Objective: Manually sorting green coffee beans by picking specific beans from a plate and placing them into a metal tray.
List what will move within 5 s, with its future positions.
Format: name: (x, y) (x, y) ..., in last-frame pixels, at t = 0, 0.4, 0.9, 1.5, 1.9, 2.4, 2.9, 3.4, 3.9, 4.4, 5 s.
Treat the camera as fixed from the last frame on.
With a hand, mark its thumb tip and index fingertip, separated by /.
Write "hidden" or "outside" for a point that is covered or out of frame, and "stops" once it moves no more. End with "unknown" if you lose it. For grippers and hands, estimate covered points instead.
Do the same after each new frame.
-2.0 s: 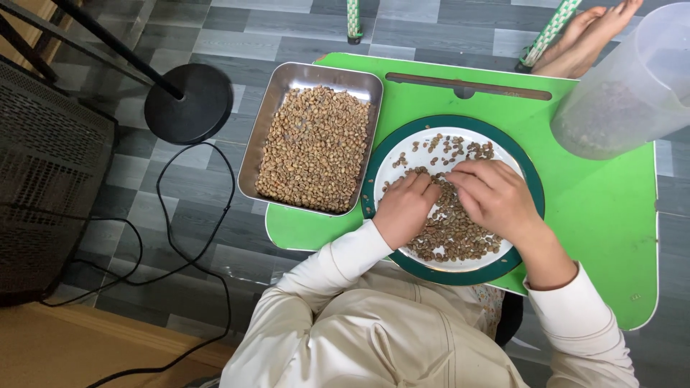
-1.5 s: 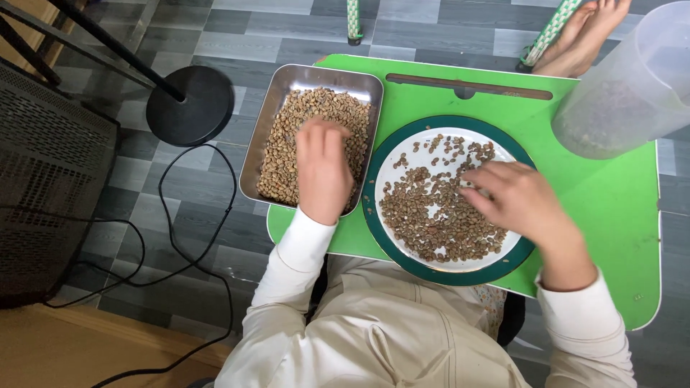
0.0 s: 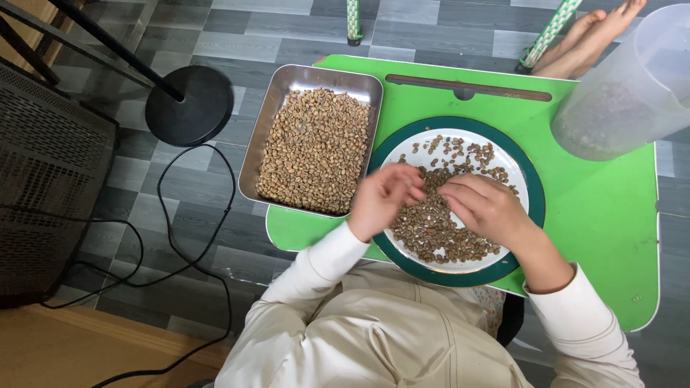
left hand: (406, 181)/(417, 171) (398, 167)/(404, 153) (432, 202)/(439, 182) (423, 199)/(427, 191) (353, 147)/(349, 134) (423, 184)/(426, 169) (432, 194)/(438, 178) (436, 197)/(444, 196) (364, 141)/(362, 117) (426, 179)/(447, 187) (371, 146)/(396, 142)
right hand: (447, 193)/(439, 189) (448, 192)/(440, 187) (450, 195)/(437, 191) (444, 196)/(440, 193) (433, 224)/(430, 201) (443, 199)/(437, 197) (450, 192)/(438, 191) (448, 195)/(439, 193) (458, 188)/(442, 186) (450, 189)/(438, 183) (445, 188)/(440, 180)

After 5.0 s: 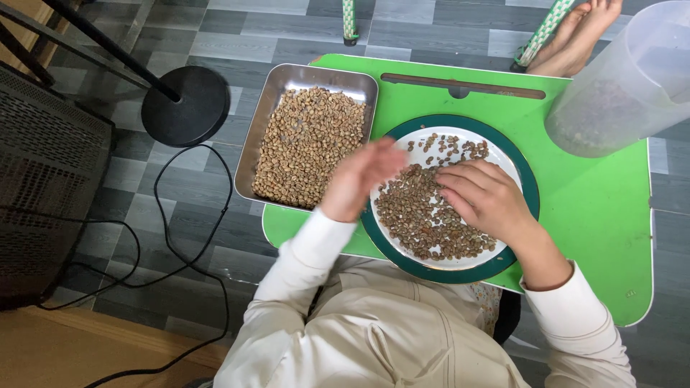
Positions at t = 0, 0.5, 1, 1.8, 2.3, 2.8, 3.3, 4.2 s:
left hand: (367, 144)/(393, 140) (419, 203)/(420, 183) (432, 202)/(433, 196) (405, 175)/(409, 166) (419, 180)/(420, 177) (431, 183)/(433, 179) (429, 178)/(433, 170) (428, 190)/(434, 173)
right hand: (442, 186)/(437, 178) (441, 184)/(439, 175) (441, 186)/(439, 180) (442, 202)/(448, 198) (446, 194)/(447, 189) (447, 193)/(445, 189) (446, 192)/(445, 189) (442, 191)/(435, 183)

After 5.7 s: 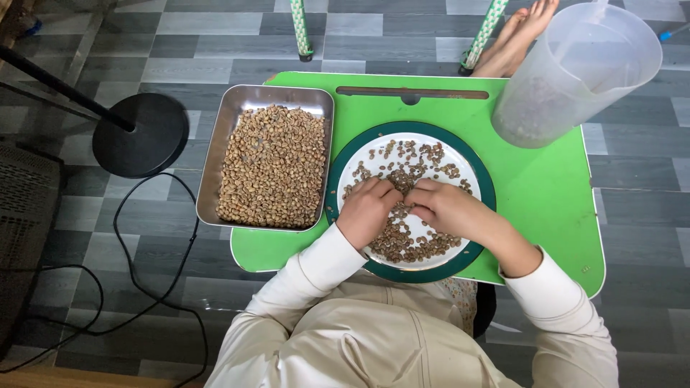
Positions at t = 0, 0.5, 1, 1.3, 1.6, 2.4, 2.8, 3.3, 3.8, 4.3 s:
left hand: (389, 199)/(398, 197) (390, 189)/(399, 173) (389, 181)/(405, 187) (392, 189)/(405, 189) (348, 177)/(369, 157) (339, 180)/(357, 152) (396, 194)/(422, 204) (298, 149)/(316, 143) (367, 179)/(370, 166) (389, 192)/(406, 188)
right hand: (413, 212)/(413, 209) (408, 197)/(400, 194) (405, 196)/(395, 196) (416, 188)/(401, 186) (430, 174)/(411, 167) (418, 183)/(403, 174) (418, 196)/(408, 187) (399, 223)/(389, 199) (401, 206)/(403, 203) (407, 195)/(397, 189)

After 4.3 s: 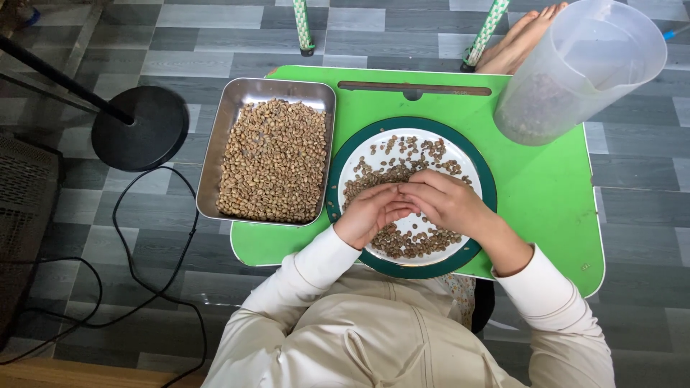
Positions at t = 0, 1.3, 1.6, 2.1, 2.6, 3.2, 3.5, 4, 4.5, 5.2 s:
left hand: (391, 189)/(407, 186) (390, 190)/(404, 182) (354, 162)/(373, 154) (369, 163)/(390, 159) (327, 150)/(346, 144) (375, 186)/(377, 175) (386, 184)/(401, 181) (382, 186)/(398, 169) (398, 197)/(409, 169) (412, 207)/(405, 209)
right hand: (410, 193)/(400, 187) (416, 185)/(402, 186) (425, 180)/(406, 180) (415, 182)/(412, 170) (421, 208)/(408, 195) (399, 205)/(391, 205) (401, 197)/(391, 198) (418, 178)/(408, 179) (464, 207)/(461, 185) (420, 207)/(420, 204)

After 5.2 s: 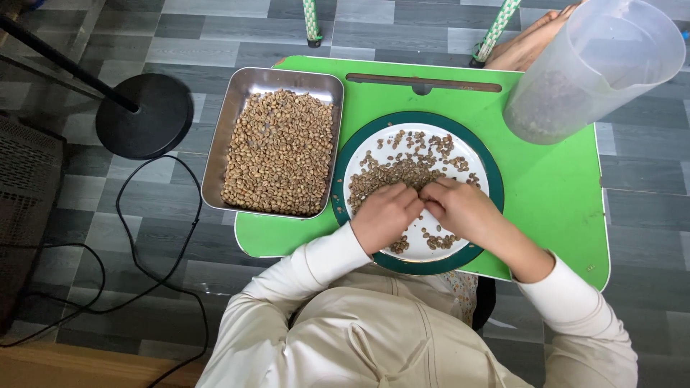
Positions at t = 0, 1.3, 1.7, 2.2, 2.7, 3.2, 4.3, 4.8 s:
left hand: (421, 205)/(413, 208) (324, 146)/(319, 129) (399, 186)/(406, 176) (405, 187)/(419, 184) (389, 195)/(408, 180) (372, 181)/(394, 175) (397, 192)/(397, 180) (393, 192)/(407, 184)
right hand: (428, 206)/(429, 203) (429, 209)/(428, 192) (430, 200)/(434, 200) (426, 188)/(416, 185) (400, 140)/(401, 142) (413, 156)/(407, 151) (414, 191)/(412, 188) (413, 181)/(406, 181)

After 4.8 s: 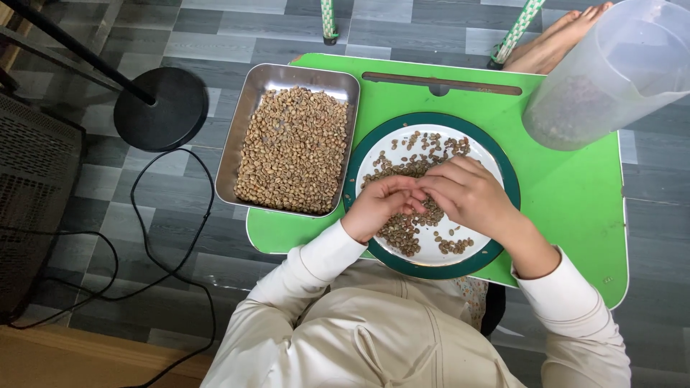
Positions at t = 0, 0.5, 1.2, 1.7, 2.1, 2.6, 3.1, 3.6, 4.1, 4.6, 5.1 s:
left hand: (406, 193)/(420, 184) (361, 153)/(366, 132) (324, 143)/(323, 130) (407, 187)/(415, 173) (407, 185)/(427, 187) (394, 183)/(398, 169) (421, 187)/(425, 182) (421, 185)/(426, 180) (317, 152)/(326, 143) (366, 184)/(369, 171) (383, 186)/(383, 187)
right hand: (427, 183)/(420, 182) (432, 180)/(424, 183) (422, 208)/(422, 196) (432, 190)/(430, 190) (434, 186)/(423, 183) (455, 172)/(442, 170) (457, 175)/(454, 169) (462, 166)/(460, 164) (417, 172)/(406, 166) (444, 193)/(434, 191) (449, 175)/(443, 173)

